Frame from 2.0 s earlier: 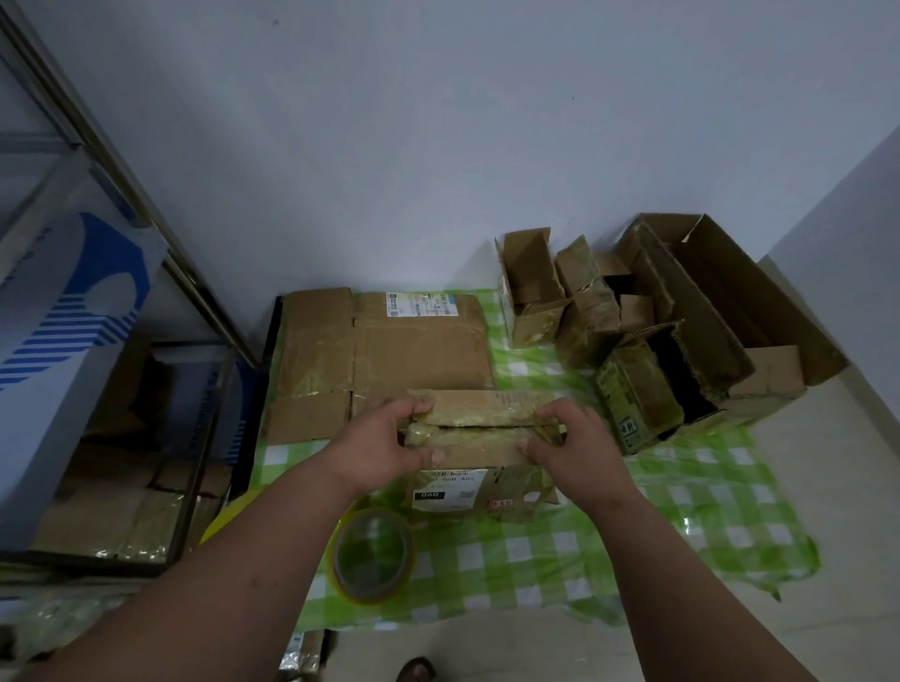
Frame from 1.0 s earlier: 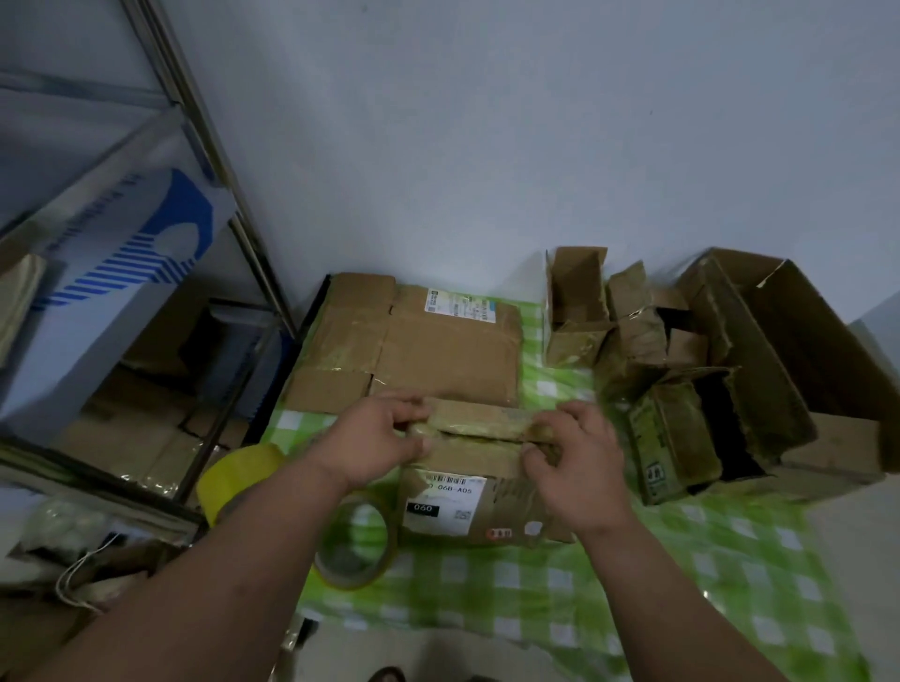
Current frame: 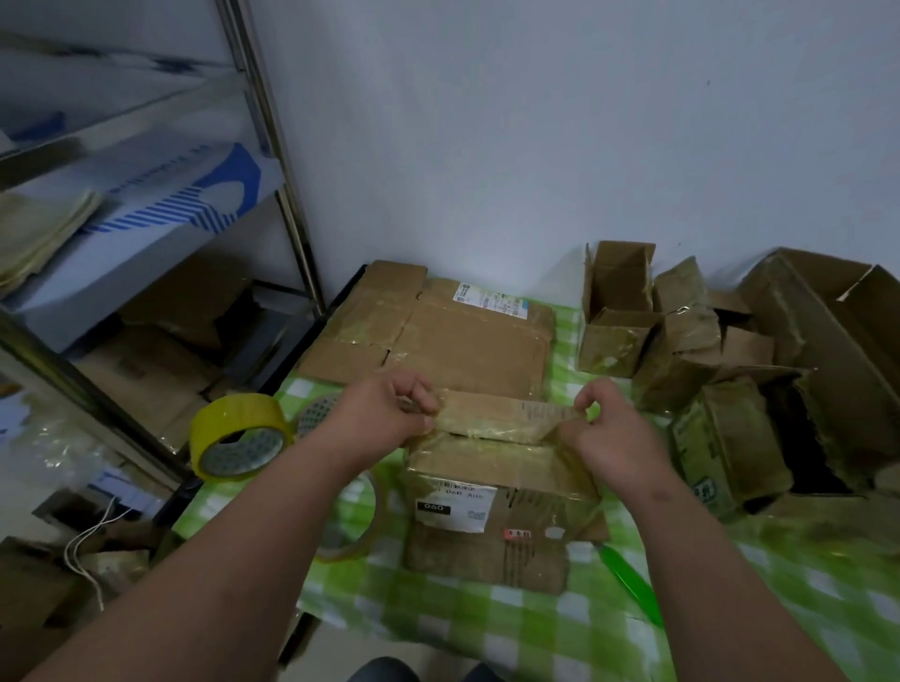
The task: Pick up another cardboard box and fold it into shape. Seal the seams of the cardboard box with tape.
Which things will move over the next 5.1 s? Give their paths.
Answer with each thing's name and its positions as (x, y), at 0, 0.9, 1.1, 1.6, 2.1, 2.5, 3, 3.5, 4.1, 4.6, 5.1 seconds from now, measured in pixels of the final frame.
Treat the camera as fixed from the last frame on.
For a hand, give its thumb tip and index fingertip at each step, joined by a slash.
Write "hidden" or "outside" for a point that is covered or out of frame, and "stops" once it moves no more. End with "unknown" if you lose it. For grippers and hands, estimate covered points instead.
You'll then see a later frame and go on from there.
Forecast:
small cardboard box with white label: (495, 485) (492, 483) (485, 484) (489, 473) stops
yellowish clear tape roll: (349, 515) (349, 515) (349, 515) (341, 498) (357, 475) (371, 408) (488, 414) (535, 366) (545, 346) (590, 360) (649, 386)
left hand: (431, 421)/(432, 412) (425, 425)/(428, 415) (427, 417)/(432, 415) (332, 474)/(340, 428) (323, 437)/(318, 417) (317, 379)/(324, 365) (437, 353)/(418, 367) (464, 360)/(467, 356) (478, 315)/(483, 329) (434, 289)/(444, 295) (383, 338)/(391, 335)
right hand: (566, 423)/(572, 411) (527, 414)/(544, 433) (529, 412)/(524, 409) (529, 420)/(521, 430) (515, 427)/(512, 414) (518, 426)/(510, 383) (511, 440)/(506, 364) (527, 393)/(556, 334) (539, 374)/(566, 315) (585, 377)/(596, 323) (659, 374)/(630, 312)

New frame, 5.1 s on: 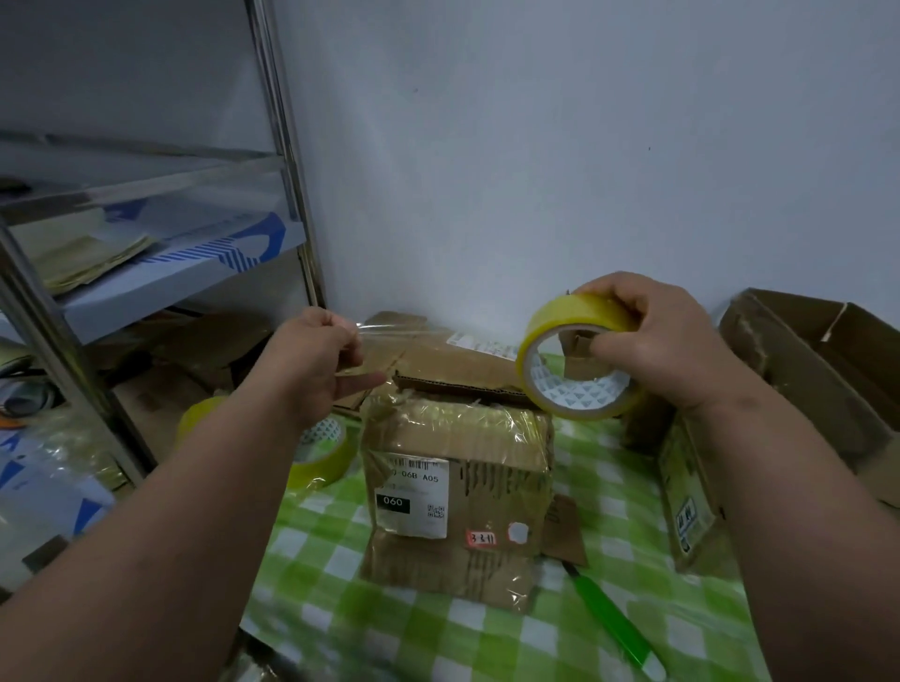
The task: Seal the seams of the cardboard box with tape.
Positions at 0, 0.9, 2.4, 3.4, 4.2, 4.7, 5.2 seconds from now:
small cardboard box with white label: (458, 475) (458, 475) (458, 495) (458, 482) (460, 487) (451, 506) (439, 496)
yellowish clear tape roll: (581, 357) (565, 416) (559, 419) (613, 468) (599, 503) (573, 596) (568, 625)
left hand: (355, 333)/(361, 329) (351, 416)/(360, 403) (487, 466)/(436, 382) (451, 499)/(432, 386) (481, 437)/(436, 386) (460, 421)/(447, 403) (472, 455)/(461, 428)
right hand: (591, 348)/(567, 299) (582, 416)/(552, 351) (562, 434)/(570, 376) (620, 450)/(626, 418) (590, 488)/(599, 463) (584, 523)/(568, 532) (563, 546)/(547, 540)

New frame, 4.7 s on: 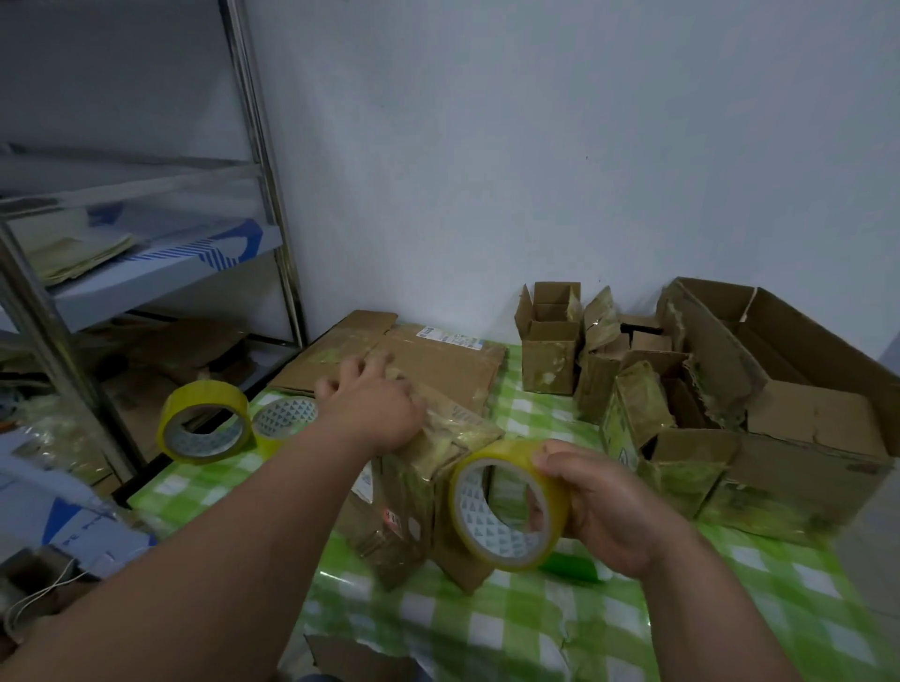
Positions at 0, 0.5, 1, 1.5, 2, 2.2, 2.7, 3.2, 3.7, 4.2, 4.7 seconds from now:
small cardboard box with white label: (419, 471) (409, 466) (412, 472) (417, 468) (408, 458) (408, 459) (412, 462) (410, 460) (409, 458) (409, 455) (401, 455)
yellowish clear tape roll: (509, 503) (494, 505) (490, 539) (490, 561) (457, 545) (460, 548) (480, 562) (490, 579) (488, 564) stops
green utility knife: (571, 567) (571, 567) hidden hidden hidden hidden hidden hidden (553, 557) (521, 480) (458, 470)
left hand: (424, 389)/(414, 378) (433, 416)/(425, 398) (447, 437)/(427, 406) (448, 456)/(432, 396) (450, 443)/(436, 394) (443, 448)/(423, 398) (427, 442)/(409, 424) (434, 468)/(412, 414) (446, 510)/(399, 422) (446, 510)/(404, 420) (445, 508)/(407, 421)
right hand: (524, 459)/(513, 470) (501, 465)/(495, 478) (490, 509)/(474, 515) (488, 515)/(486, 533) (449, 512)/(453, 534) (456, 518)/(460, 541) (500, 560)/(490, 555) (503, 562)/(496, 568) (563, 565)/(536, 518) (523, 474)/(521, 473) (471, 452)/(458, 443)

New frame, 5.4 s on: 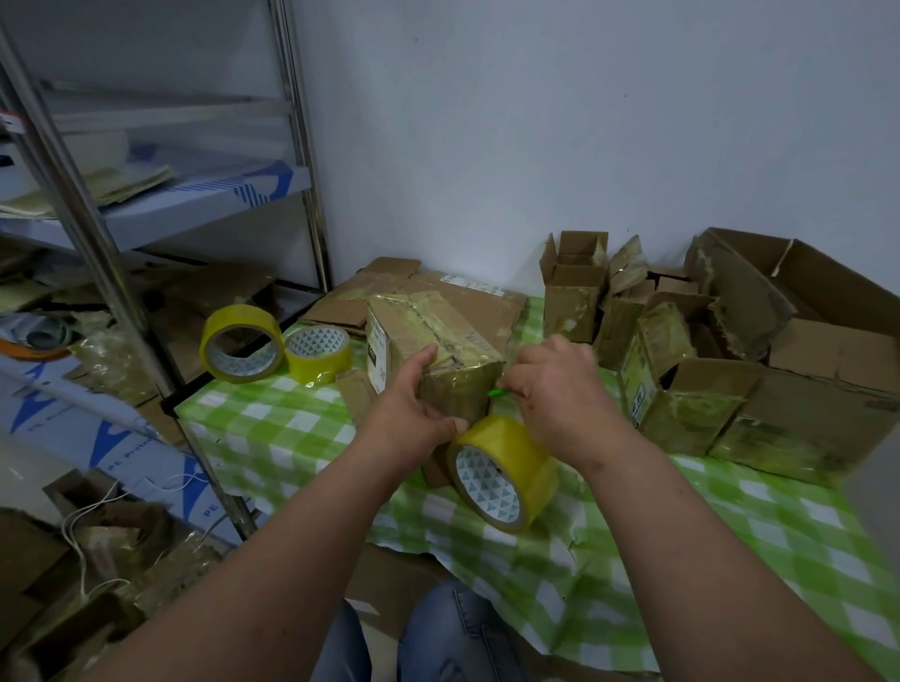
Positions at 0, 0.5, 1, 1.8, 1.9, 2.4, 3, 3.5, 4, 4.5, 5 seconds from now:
small cardboard box with white label: (435, 363) (438, 364) (436, 361) (441, 373) (443, 372) (438, 368) (420, 347) (401, 326) stops
yellowish clear tape roll: (502, 472) (503, 473) (501, 477) (523, 488) (531, 484) (545, 431) (548, 373) (517, 377) (498, 346) (555, 328) (543, 361)
green utility knife: (501, 392) (542, 438) hidden hidden hidden hidden (554, 423) stops
left hand: (465, 425)/(433, 345) (467, 425)/(433, 343) (463, 426)/(434, 344) (450, 373)/(435, 346) (459, 385)/(433, 354) (437, 382)/(454, 336) (470, 322)/(461, 312) (477, 309)/(464, 317) (419, 296)/(409, 304) (353, 277)/(348, 286) (367, 332)/(364, 343)
right hand: (524, 398)/(503, 396) (551, 427)/(547, 407) (458, 419)/(457, 423) (500, 422)/(506, 423) (512, 420)/(521, 419) (533, 372)/(544, 379) (518, 310)/(523, 320) (473, 318)/(475, 324) (518, 367)/(489, 304) (562, 331)/(533, 278) (518, 327)/(511, 311)

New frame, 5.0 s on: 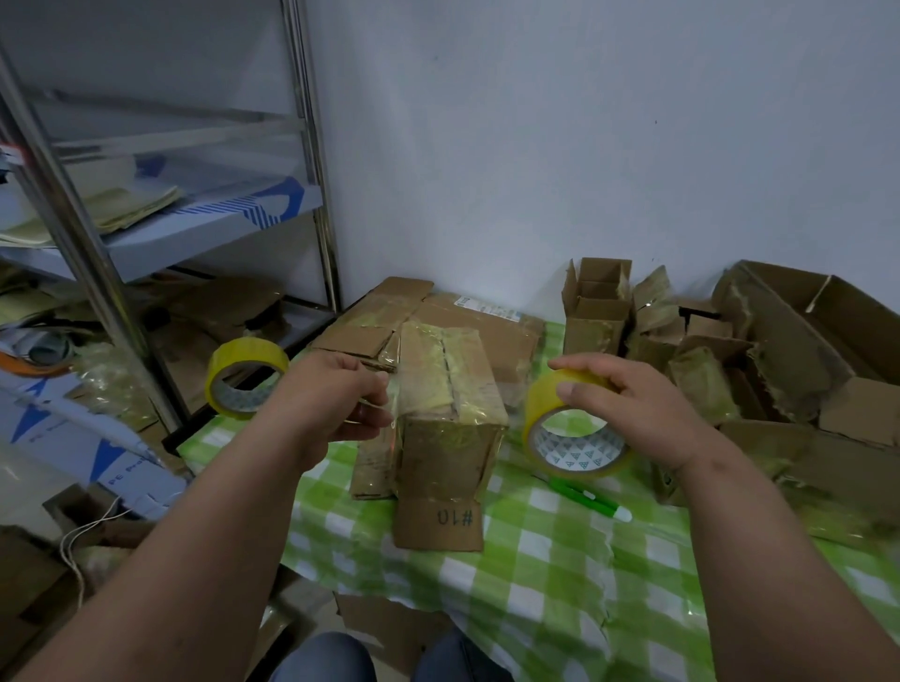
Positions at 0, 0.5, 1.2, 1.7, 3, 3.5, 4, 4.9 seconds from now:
small cardboard box with white label: (446, 425) (442, 428) (450, 439) (440, 451) (445, 452) (469, 445) (458, 443) (461, 407)
yellowish clear tape roll: (577, 423) (550, 455) (540, 478) (526, 480) (536, 479) (512, 493) (467, 516) (395, 483)
left hand: (384, 380)/(380, 393) (390, 415)/(385, 440) (412, 415)/(415, 407) (414, 424)/(416, 390) (398, 419)/(414, 389) (418, 371)/(406, 355) (451, 441)/(395, 352) (423, 410)/(414, 350)
right hand: (551, 385)/(541, 364) (527, 410)/(511, 396) (498, 427)/(508, 442) (466, 434)/(493, 421) (492, 436)/(494, 419) (490, 425)/(497, 438) (452, 485)/(445, 453) (388, 461)/(395, 459)

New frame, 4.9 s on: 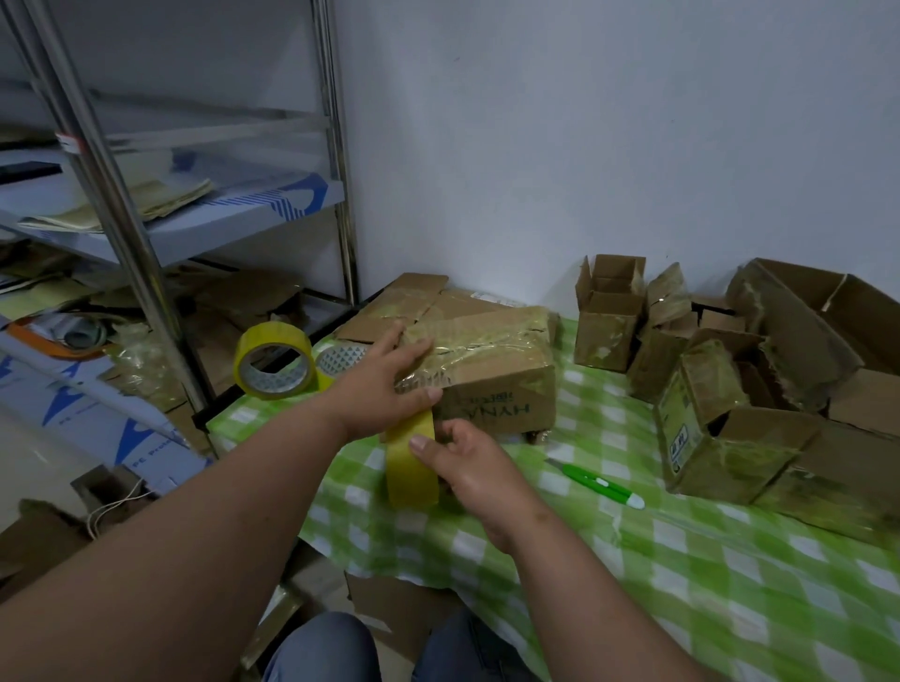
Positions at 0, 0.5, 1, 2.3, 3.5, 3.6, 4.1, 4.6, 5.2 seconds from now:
small cardboard box with white label: (481, 373) (483, 374) (492, 372) (503, 371) (503, 365) (500, 364) (503, 373) (505, 369) (496, 367)
yellowish clear tape roll: (412, 458) (420, 457) (462, 489) (461, 480) (459, 480) (458, 476) (459, 482) stops
green utility knife: (598, 484) (598, 484) (598, 484) (582, 443) (450, 414) (461, 415) (526, 458) hidden hidden
left hand: (440, 391)/(432, 335) (446, 389)/(440, 331) (461, 382)/(438, 327) (445, 422)/(427, 332) (439, 420)/(430, 330) (436, 421)/(427, 330) (440, 428)/(431, 334) (442, 425)/(432, 331) (437, 383)/(422, 330)
right hand: (407, 436)/(412, 436) (416, 454)/(414, 460) (451, 439)/(458, 473) (579, 442)/(581, 444) (457, 402)/(433, 390) (470, 401)/(445, 389) (539, 463)/(530, 441) (444, 422)/(448, 424) (460, 417)/(461, 425)

